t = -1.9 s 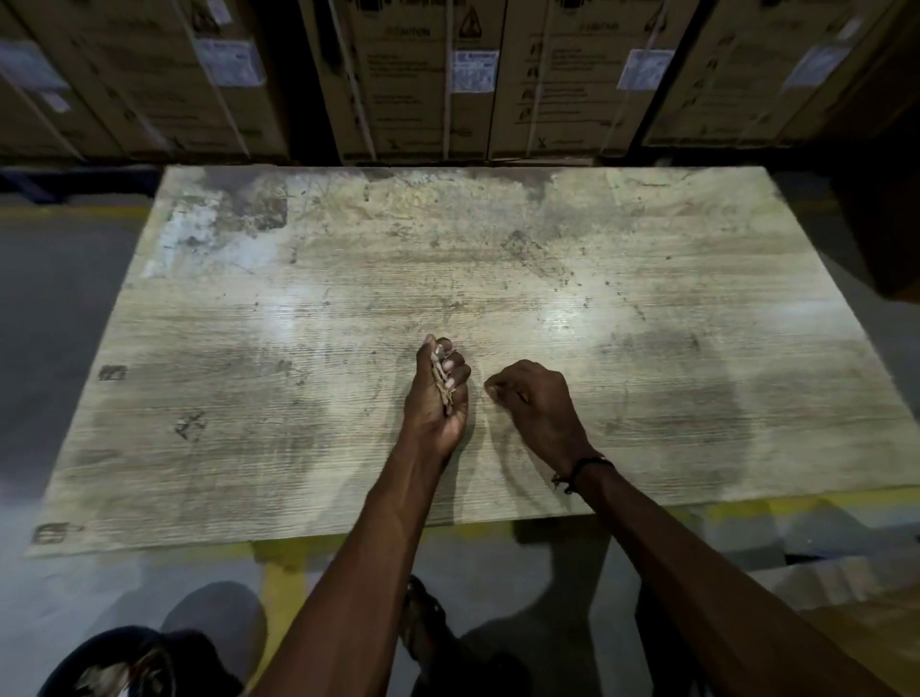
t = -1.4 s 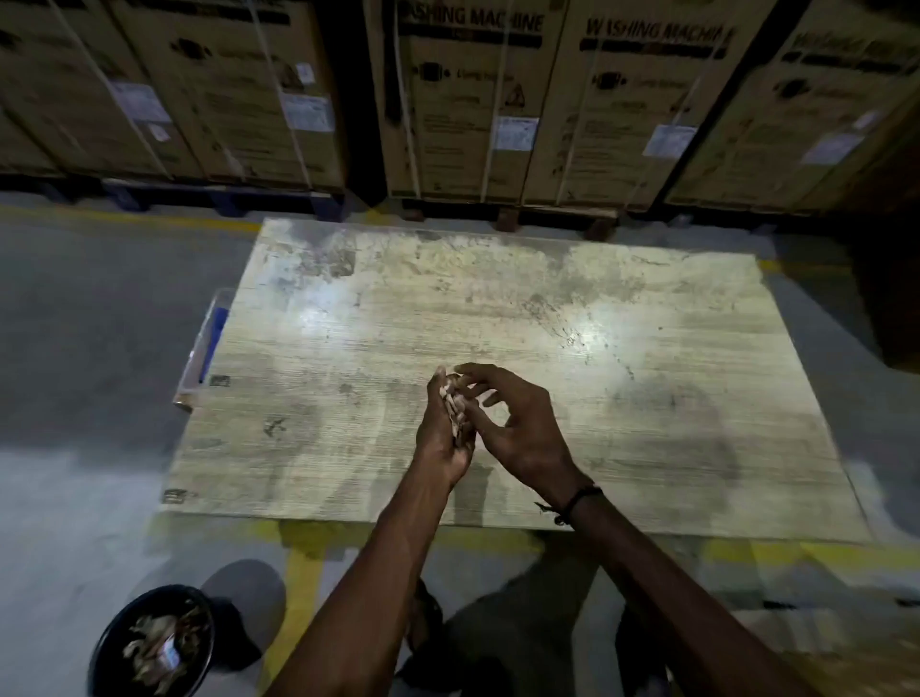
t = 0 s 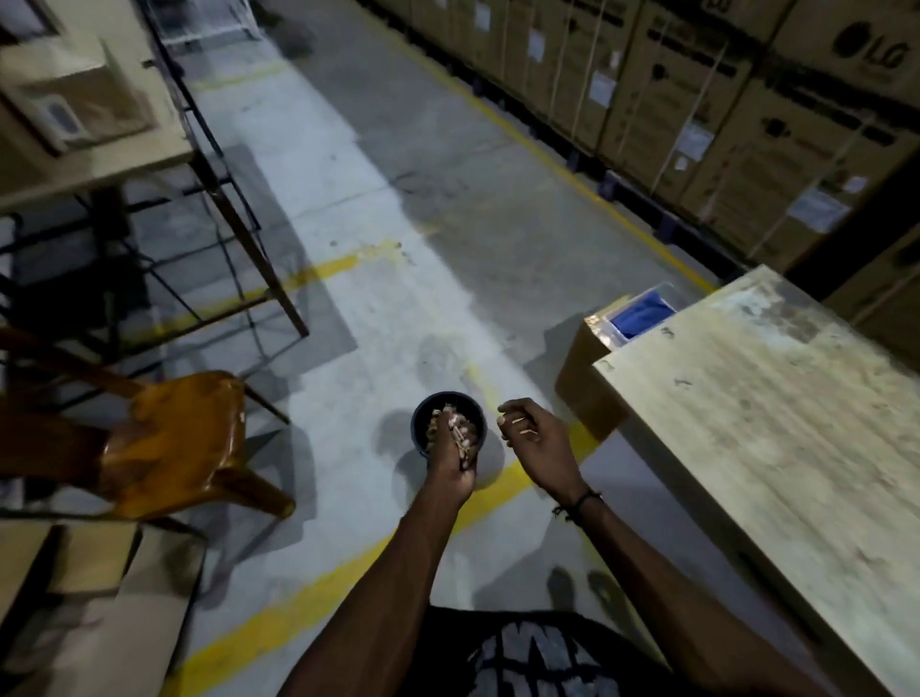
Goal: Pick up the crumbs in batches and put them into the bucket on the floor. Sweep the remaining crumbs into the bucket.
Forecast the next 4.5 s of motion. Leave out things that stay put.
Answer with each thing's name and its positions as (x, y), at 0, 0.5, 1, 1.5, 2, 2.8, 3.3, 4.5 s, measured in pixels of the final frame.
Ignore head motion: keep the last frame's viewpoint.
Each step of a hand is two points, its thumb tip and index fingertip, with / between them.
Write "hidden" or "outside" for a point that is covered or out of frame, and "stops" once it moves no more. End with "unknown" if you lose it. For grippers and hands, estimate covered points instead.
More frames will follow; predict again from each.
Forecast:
handful of brown crumbs: (463, 435) (412, 390) (426, 378) (435, 424) hidden hidden hidden hidden
left hand: (455, 401)/(470, 417) (411, 366)/(417, 385) (427, 363)/(430, 374) (438, 413)/(439, 420) (446, 389)/(446, 411) (416, 324)/(414, 360) (468, 286)/(469, 324) (745, 259)/(738, 284)
right hand: (506, 420)/(501, 414) (460, 392)/(459, 389) (467, 384)/(467, 381) (461, 422)/(463, 424) (470, 419)/(464, 421) (471, 369)/(467, 373) (556, 347)/(550, 349) (792, 332)/(784, 330)

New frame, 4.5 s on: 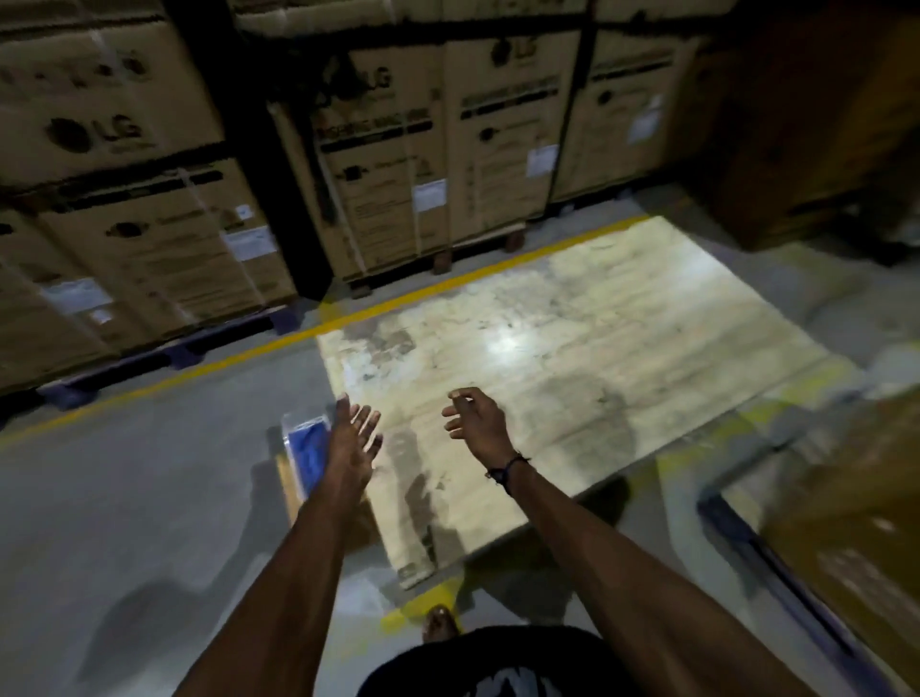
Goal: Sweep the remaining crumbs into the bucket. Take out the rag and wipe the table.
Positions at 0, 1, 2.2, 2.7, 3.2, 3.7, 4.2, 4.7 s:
blue rag: (309, 454) (309, 454) (315, 455) (313, 445) (304, 445) (310, 441) (277, 424) (328, 389)
left hand: (349, 396)/(366, 403) (349, 404)/(354, 403) (295, 464)/(314, 468) (307, 466)/(314, 455) (306, 462)/(309, 459) (303, 456)/(306, 455) (263, 420)/(264, 423) (303, 374)/(295, 390)
right hand: (454, 397)/(448, 401) (417, 387)/(415, 393) (318, 444)/(312, 452) (318, 451)/(310, 456) (311, 450)/(304, 452) (310, 449)/(306, 449) (271, 431)/(281, 417) (332, 360)/(326, 355)

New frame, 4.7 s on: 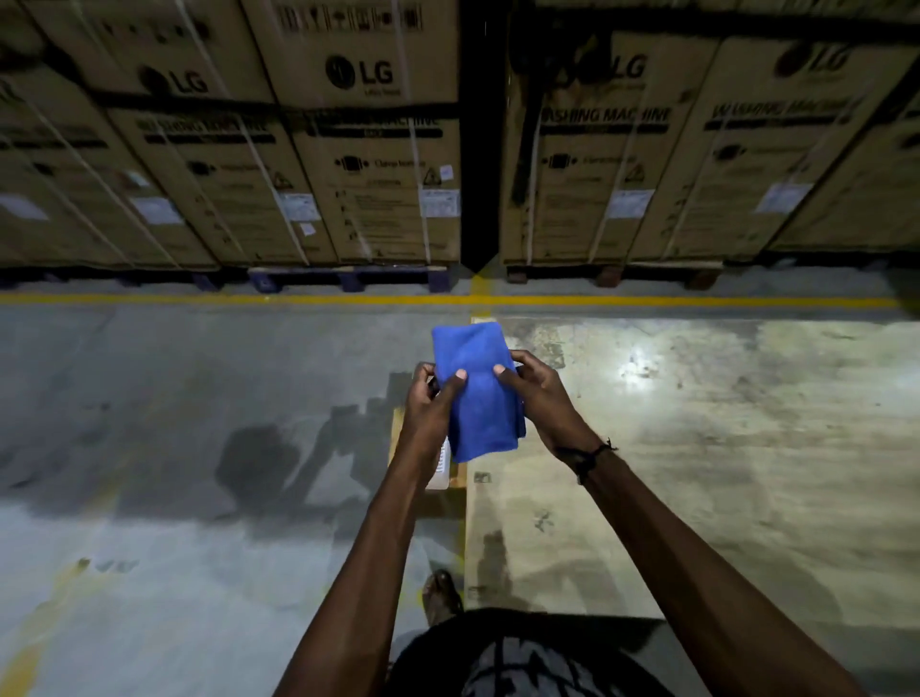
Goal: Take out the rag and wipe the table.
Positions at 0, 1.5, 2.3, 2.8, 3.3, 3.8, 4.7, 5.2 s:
blue rag: (479, 389) (793, 554) (879, 524) (715, 570) (603, 567) (594, 544) (584, 539) (578, 562)
left hand: (466, 371)/(452, 381) (696, 457)/(661, 450) (735, 467)/(694, 466) (589, 524)/(581, 512) (549, 541)/(542, 509) (561, 554)/(543, 484) (515, 538)/(499, 499) (509, 539)/(495, 500)
right hand: (497, 367)/(492, 359) (801, 435)/(772, 432) (871, 468)/(894, 384) (739, 557)/(735, 459) (638, 584)/(643, 494) (625, 566)/(637, 492) (534, 535)/(542, 498) (533, 549)/(542, 511)

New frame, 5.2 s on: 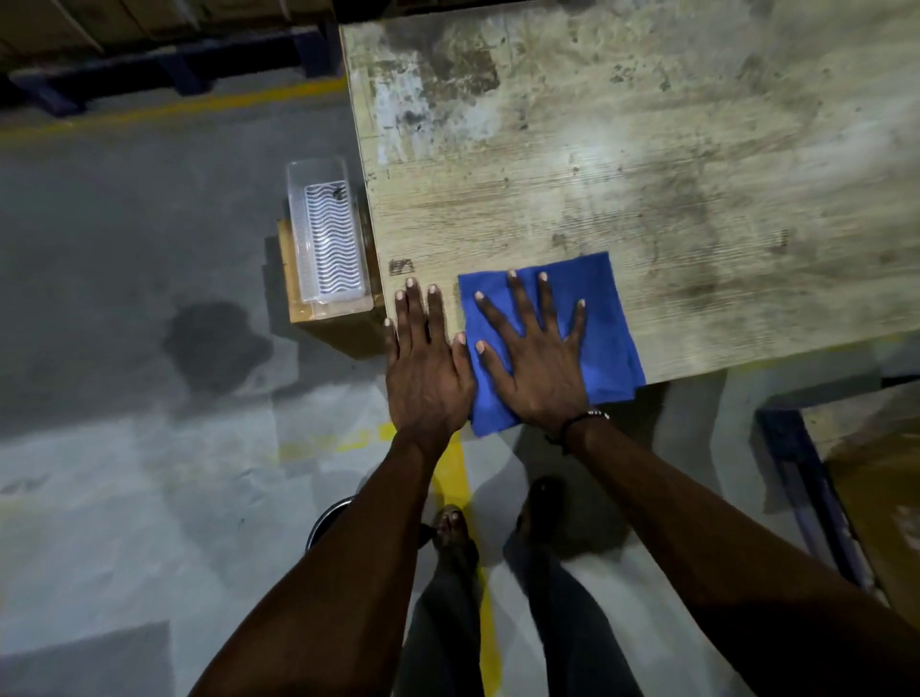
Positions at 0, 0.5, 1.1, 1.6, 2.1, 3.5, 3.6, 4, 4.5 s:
blue rag: (549, 341) (551, 319) (563, 347) (568, 346) (605, 367) (622, 272) (578, 301) (604, 249) (596, 192)
left hand: (452, 337)/(424, 291) (457, 338)/(427, 292) (458, 339)/(427, 292) (458, 337)/(430, 291) (459, 336)/(429, 291) (460, 334)/(430, 290) (459, 334)/(429, 289) (455, 284)/(420, 238) (440, 229)/(405, 190)
right hand: (486, 343)/(492, 292) (487, 318)/(493, 271) (502, 352)/(497, 305) (506, 349)/(504, 303) (543, 365)/(549, 319) (562, 256)/(574, 216) (516, 296)/(522, 250) (547, 235)/(558, 197) (541, 178)/(554, 142)

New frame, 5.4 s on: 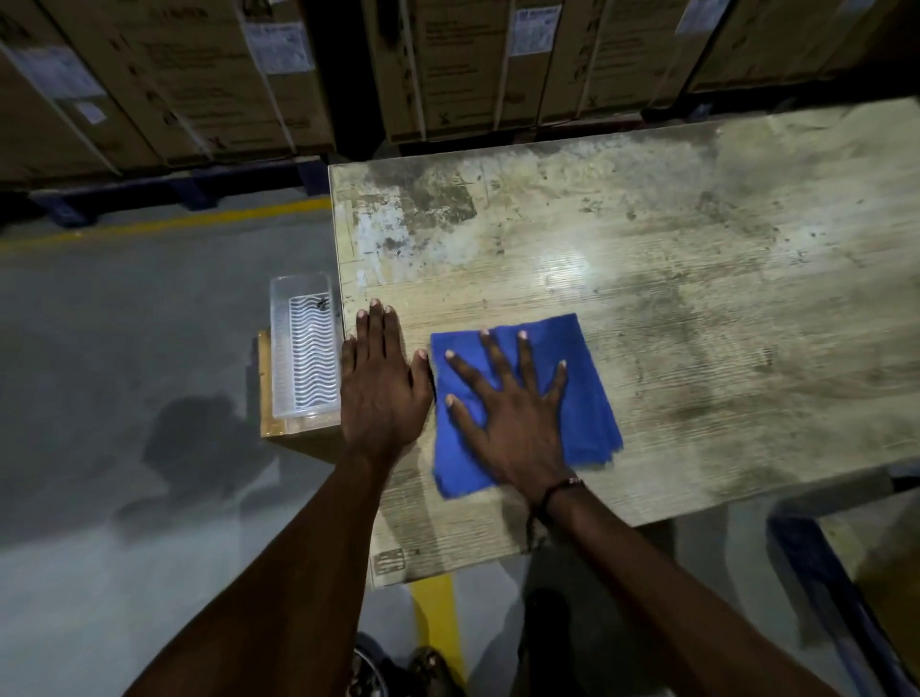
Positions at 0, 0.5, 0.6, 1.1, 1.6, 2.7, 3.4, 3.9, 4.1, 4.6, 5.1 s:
blue rag: (523, 404) (514, 403) (531, 358) (519, 311) (510, 246) (518, 207) (553, 181) (545, 187) (517, 244) (532, 248) (556, 259)
left hand: (415, 352)/(381, 312) (413, 353)/(383, 312) (415, 352)/(382, 313) (404, 255)/(372, 225) stops
right hand: (457, 398)/(462, 350) (445, 406)/(447, 357) (468, 358)/(470, 314) (461, 314)/(460, 275) (457, 252)/(455, 217) (465, 211)/(465, 181) (502, 166)/(513, 143) (491, 178)/(498, 155) (460, 241)/(464, 207) (475, 240)/(483, 208) (500, 250)/(511, 218)

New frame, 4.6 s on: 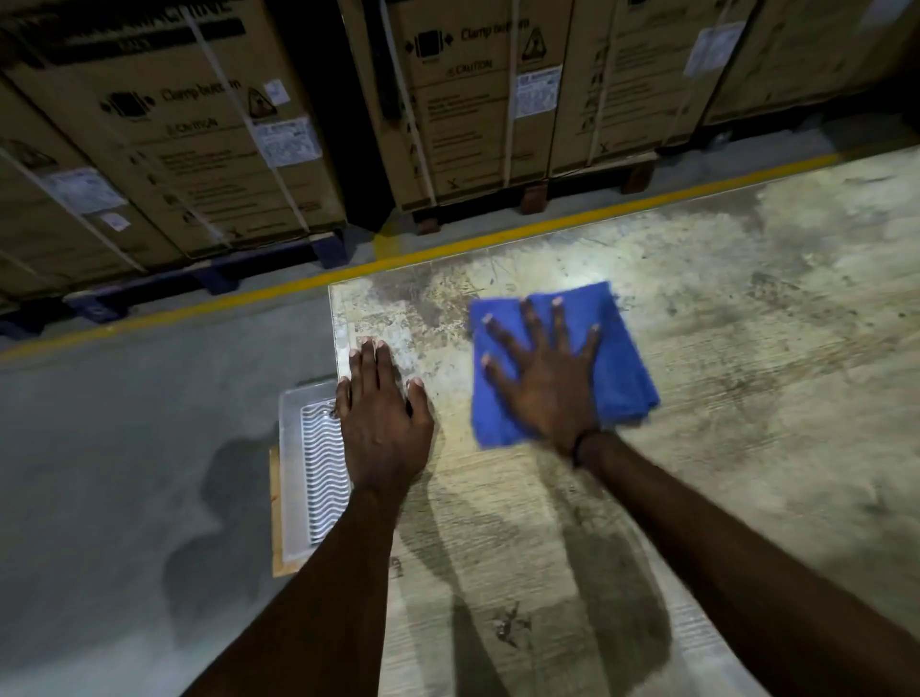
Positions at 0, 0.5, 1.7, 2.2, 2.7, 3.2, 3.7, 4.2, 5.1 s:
blue rag: (559, 364) (589, 374) (749, 611) (839, 553) (907, 576) (854, 471) (799, 438) (718, 494) (664, 340)
left hand: (410, 380)/(377, 348) (411, 380)/(377, 346) (581, 606)/(522, 545) (589, 608)/(526, 548) (592, 610)/(539, 546) (589, 607)/(539, 544) (590, 611)/(539, 545) (557, 469)/(513, 420) (521, 363)/(482, 330)
right hand: (492, 361)/(499, 319) (523, 369)/(531, 328) (659, 602)/(656, 533) (746, 545)/(747, 479) (812, 555)/(813, 492) (776, 459)/(772, 408) (721, 440)/(719, 393) (643, 506)/(633, 451) (604, 339)/(609, 298)

